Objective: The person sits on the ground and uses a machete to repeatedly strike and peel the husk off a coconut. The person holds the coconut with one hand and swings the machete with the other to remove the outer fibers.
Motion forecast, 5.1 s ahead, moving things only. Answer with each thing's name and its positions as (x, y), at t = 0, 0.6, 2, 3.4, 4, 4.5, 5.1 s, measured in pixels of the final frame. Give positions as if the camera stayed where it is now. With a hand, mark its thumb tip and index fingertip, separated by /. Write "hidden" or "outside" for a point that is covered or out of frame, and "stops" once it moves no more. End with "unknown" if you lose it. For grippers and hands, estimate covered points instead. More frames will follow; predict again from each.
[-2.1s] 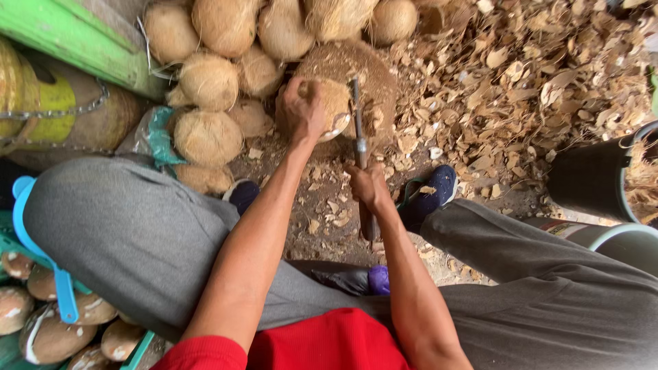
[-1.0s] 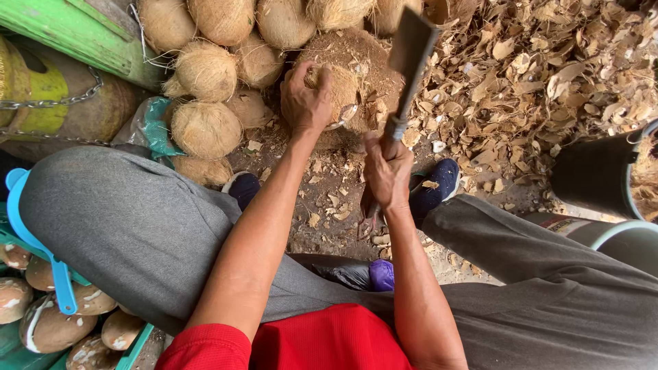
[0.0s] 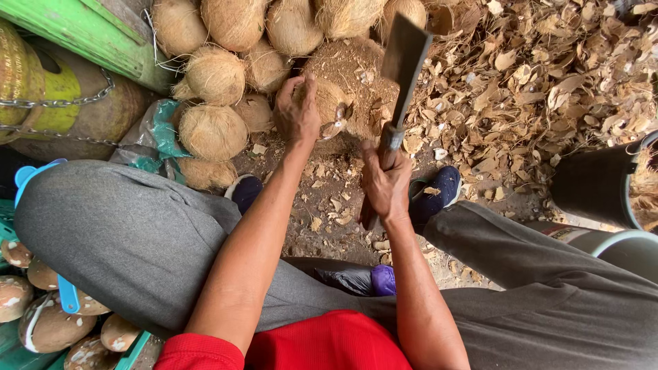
partly shelled coconut: (320, 109) (320, 103) (317, 108) (327, 99) (323, 101) (324, 100) (333, 97)
machete with wooden handle: (392, 137) (366, 139) (366, 148) (391, 128) (377, 132) (371, 139) (382, 137)
left hand: (313, 81)/(306, 82) (309, 73)/(307, 80) (322, 76)/(298, 91) (322, 76)/(300, 75) (318, 77)/(297, 78) (313, 83)/(315, 71) (335, 75)/(307, 77)
right hand: (363, 148)/(366, 169) (347, 151)/(359, 173) (352, 160)/(360, 176) (362, 137)/(369, 160) (360, 146)/(363, 160) (351, 156)/(358, 171) (359, 142)/(361, 158)

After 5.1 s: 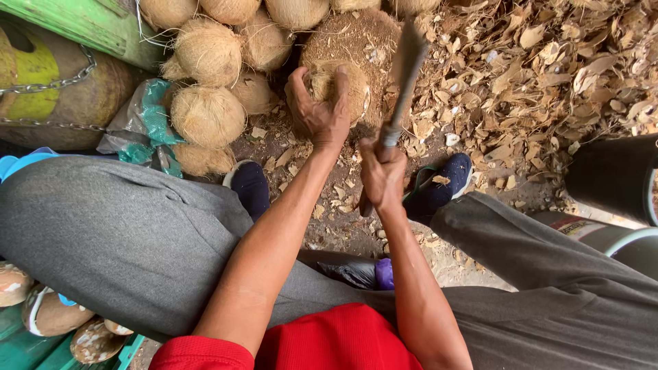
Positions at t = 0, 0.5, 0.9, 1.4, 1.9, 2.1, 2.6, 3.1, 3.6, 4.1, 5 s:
partly shelled coconut: (337, 92) (329, 84) (327, 82) (313, 88) (328, 90) (330, 89) (329, 85) (325, 86) (323, 85) (324, 88) (326, 95)
machete with wooden handle: (390, 136) (374, 134) (370, 131) (381, 129) (381, 137) (447, 129) (397, 144) (374, 141) (383, 132) (398, 137) (380, 134)
left hand: (340, 70)/(310, 70) (318, 59)/(308, 62) (324, 53)/(303, 68) (295, 59)/(291, 65) (328, 39)/(314, 48) (323, 42)/(319, 65) (328, 41)/(318, 59) (321, 31)/(320, 51) (317, 38)/(312, 59) (317, 46)/(312, 61) (322, 66)/(310, 71)
right hand: (365, 141)/(367, 158) (357, 149)/(364, 166) (361, 146)/(359, 158) (361, 150)/(365, 155) (362, 155)/(365, 175) (397, 144)/(392, 167) (370, 144)/(370, 162) (358, 142)/(364, 143) (359, 144)/(363, 165) (371, 142)/(372, 166) (362, 151)/(367, 174)

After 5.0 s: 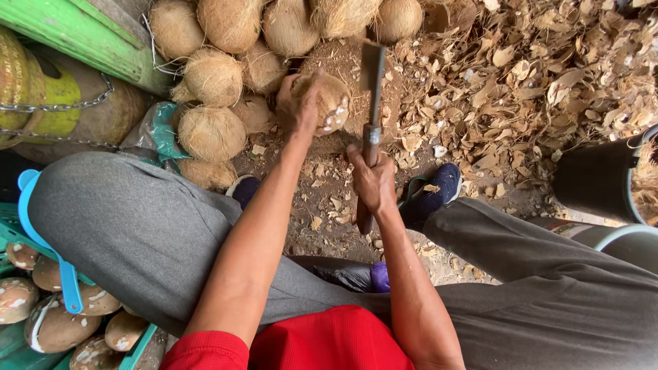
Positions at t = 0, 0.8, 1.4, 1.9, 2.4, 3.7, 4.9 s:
machete with wooden handle: (371, 136) (388, 130) (382, 144) (391, 131) (363, 139) (386, 128) (358, 133)
left hand: (316, 77)/(306, 84) (320, 81)/(302, 81) (323, 74)/(303, 74) (320, 74)/(305, 78) (300, 77)/(300, 86) (306, 68)/(302, 83) (306, 71)/(304, 91)
right hand: (355, 152)/(361, 173) (363, 151)/(369, 164) (361, 150)/(360, 163) (362, 148)/(360, 161) (345, 163)/(349, 175) (366, 145)/(367, 158) (343, 155)/(348, 167)

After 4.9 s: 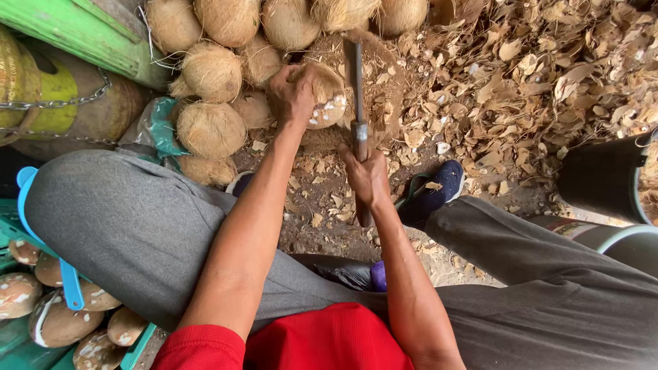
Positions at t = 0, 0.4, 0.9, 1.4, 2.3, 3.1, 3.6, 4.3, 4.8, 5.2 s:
partly shelled coconut: (317, 97) (327, 98) (332, 98) (324, 100) (324, 93) (333, 91) (332, 84) (310, 106) (314, 103) (309, 106)
machete with wooden handle: (360, 132) (369, 148) (373, 137) (360, 146) (400, 129) (423, 123) (369, 127) (353, 141) (367, 143) (357, 140)
left hand: (308, 67)/(306, 87) (307, 54)/(308, 62) (333, 68)/(313, 64) (321, 61)/(312, 75) (330, 54)/(320, 62) (333, 59)/(325, 74) (334, 49)/(328, 67) (296, 76)/(287, 77) (304, 75)/(290, 73) (306, 80)/(297, 81)
right hand: (345, 154)/(349, 166) (347, 155)/(357, 172) (351, 155)/(349, 163) (348, 163)/(349, 177) (372, 137)/(377, 159) (381, 135)/(378, 152) (353, 143)/(352, 157) (335, 154)/(347, 172) (345, 154)/(348, 169) (345, 162)/(348, 177)

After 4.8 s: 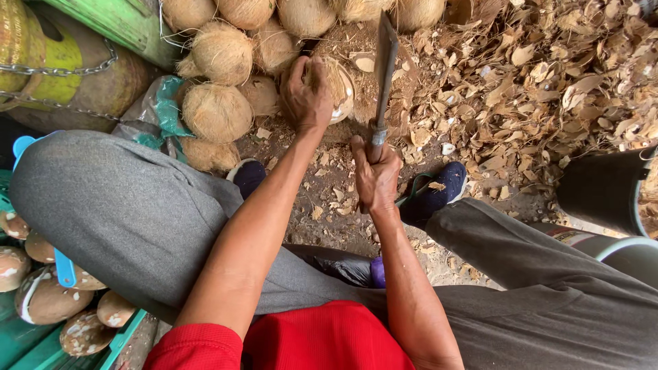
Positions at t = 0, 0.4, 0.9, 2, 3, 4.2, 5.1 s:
machete with wooden handle: (377, 136) (367, 132) (369, 135) (391, 129) (383, 126) (402, 130) (372, 138)
left hand: (318, 60)/(302, 58) (320, 66)/(310, 66) (317, 62)/(316, 78) (316, 65)/(305, 60) (324, 56)/(326, 67) (331, 63)/(329, 75) (303, 50)/(302, 82)
right hand: (355, 145)/(356, 160) (353, 154)/(355, 170) (351, 154)/(356, 164) (366, 139)/(369, 154) (364, 142)/(370, 161) (369, 139)/(368, 156) (355, 152)/(363, 168)

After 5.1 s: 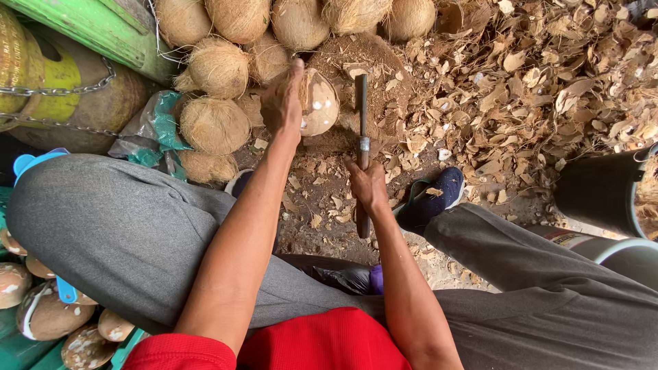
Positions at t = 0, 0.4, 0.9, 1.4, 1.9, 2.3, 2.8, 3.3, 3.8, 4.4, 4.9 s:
partly shelled coconut: (309, 103) (323, 108) (322, 104) (322, 103) (323, 105) (327, 104) (325, 101) (320, 100) (315, 96) (317, 98) (316, 92)
machete with wooden handle: (364, 145) (382, 136) (375, 147) (360, 145) (360, 149) (365, 142) (390, 142) (366, 134) (352, 139) (356, 139) (371, 134)
left hand: (292, 64)/(293, 94) (337, 82)/(315, 79) (332, 72)/(321, 79) (328, 68)/(319, 78) (330, 70)/(320, 80) (333, 66)/(318, 84) (328, 61)/(318, 84) (333, 72)/(312, 72) (310, 57)/(301, 78) (317, 61)/(304, 75) (316, 62)/(294, 59)
right hand: (347, 159)/(356, 175) (361, 152)/(365, 169) (355, 151)/(358, 167) (342, 163)/(347, 176) (343, 160)/(353, 178) (346, 154)/(352, 168) (363, 143)/(366, 160) (343, 157)/(350, 171) (339, 155)/(350, 175) (342, 159)/(353, 166) (354, 147)/(357, 163)

